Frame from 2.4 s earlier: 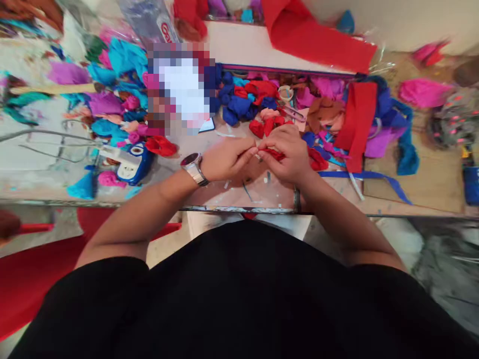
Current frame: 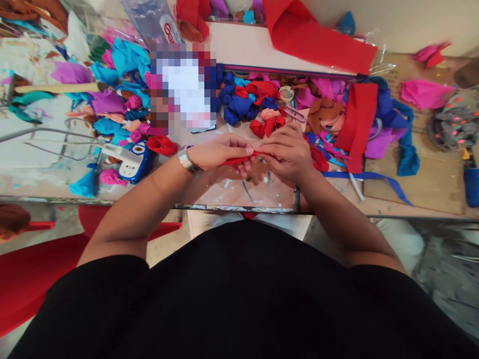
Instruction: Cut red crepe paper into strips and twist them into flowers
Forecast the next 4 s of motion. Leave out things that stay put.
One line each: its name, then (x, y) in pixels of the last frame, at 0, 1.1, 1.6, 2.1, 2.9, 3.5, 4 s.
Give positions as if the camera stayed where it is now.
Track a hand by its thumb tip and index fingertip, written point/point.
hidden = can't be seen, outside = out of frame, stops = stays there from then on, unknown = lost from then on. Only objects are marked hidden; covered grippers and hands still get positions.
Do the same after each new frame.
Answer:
twisted red crepe paper strip: (253, 157) (266, 149) (266, 149) (265, 148) (262, 148) (263, 149) (258, 151)
left hand: (259, 150)/(252, 164) (255, 149)/(255, 150) (255, 150)/(256, 150) (256, 149)/(256, 148) (253, 152)/(251, 158) (260, 151)/(255, 157) (261, 154)/(256, 163)
right hand: (256, 157)/(254, 154) (257, 149)/(259, 150) (258, 150)/(260, 151) (259, 148)/(262, 149) (260, 151)/(263, 149) (256, 152)/(258, 150) (256, 153)/(254, 152)

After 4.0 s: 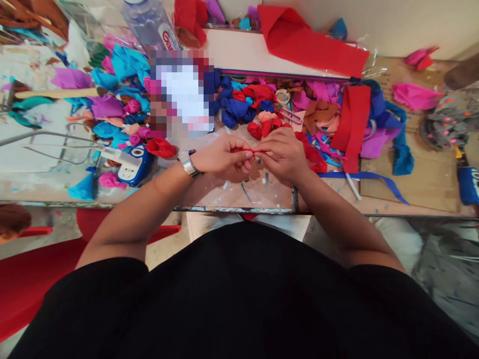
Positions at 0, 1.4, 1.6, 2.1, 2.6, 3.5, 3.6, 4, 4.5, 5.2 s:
left hand: (259, 156)/(254, 165) (256, 153)/(253, 153) (254, 150)/(253, 154) (257, 155)/(253, 160) (258, 149)/(251, 160) (256, 154)/(257, 150) (257, 154)/(255, 152) (257, 153)/(254, 154) (255, 151)/(255, 151) (260, 147)/(255, 160)
right hand: (253, 155)/(252, 153) (257, 151)/(258, 153) (260, 150)/(262, 151) (255, 151)/(255, 152) (254, 153)/(252, 152) (257, 150)/(259, 153) (258, 150)/(259, 153) (257, 150)/(258, 152) (261, 149)/(263, 151) (257, 150)/(253, 151)

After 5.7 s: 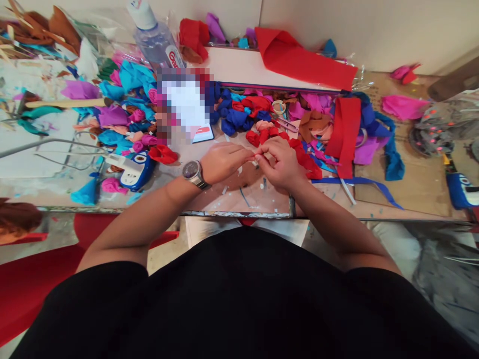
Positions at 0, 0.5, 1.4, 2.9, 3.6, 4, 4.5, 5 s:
left hand: (253, 162)/(253, 158) (258, 154)/(253, 164) (260, 152)/(254, 164) (257, 157)/(256, 153) (256, 155)/(255, 155) (257, 156)/(256, 154) (257, 154)/(258, 152) (254, 151)/(258, 151)

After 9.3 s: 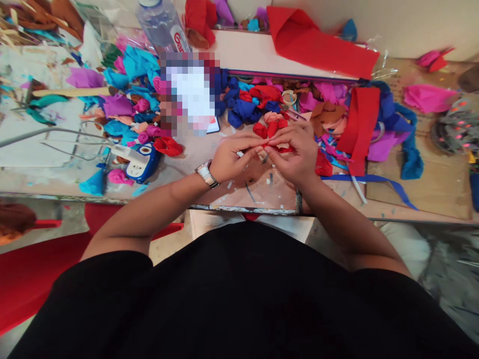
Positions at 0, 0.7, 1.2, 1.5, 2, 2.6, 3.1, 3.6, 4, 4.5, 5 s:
left hand: (264, 152)/(271, 145) (263, 148)/(269, 147) (264, 148)/(265, 144) (264, 149)/(264, 145) (260, 143)/(262, 141) (265, 150)/(265, 144) (265, 150)/(267, 145) (265, 149)/(265, 141) (265, 145)/(258, 142) (265, 146)/(260, 144) (265, 146)/(262, 145)

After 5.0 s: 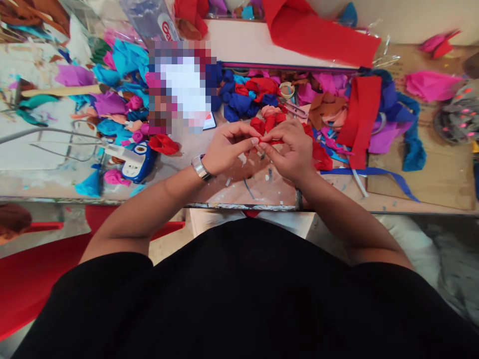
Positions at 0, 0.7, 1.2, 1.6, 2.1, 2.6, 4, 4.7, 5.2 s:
left hand: (263, 141)/(260, 140) (261, 143)/(261, 137) (264, 147)/(263, 138) (261, 144)/(264, 137) (263, 151)/(268, 133) (260, 147)/(269, 134) (260, 150)/(261, 137) (256, 140)/(258, 134) (259, 146)/(258, 130)

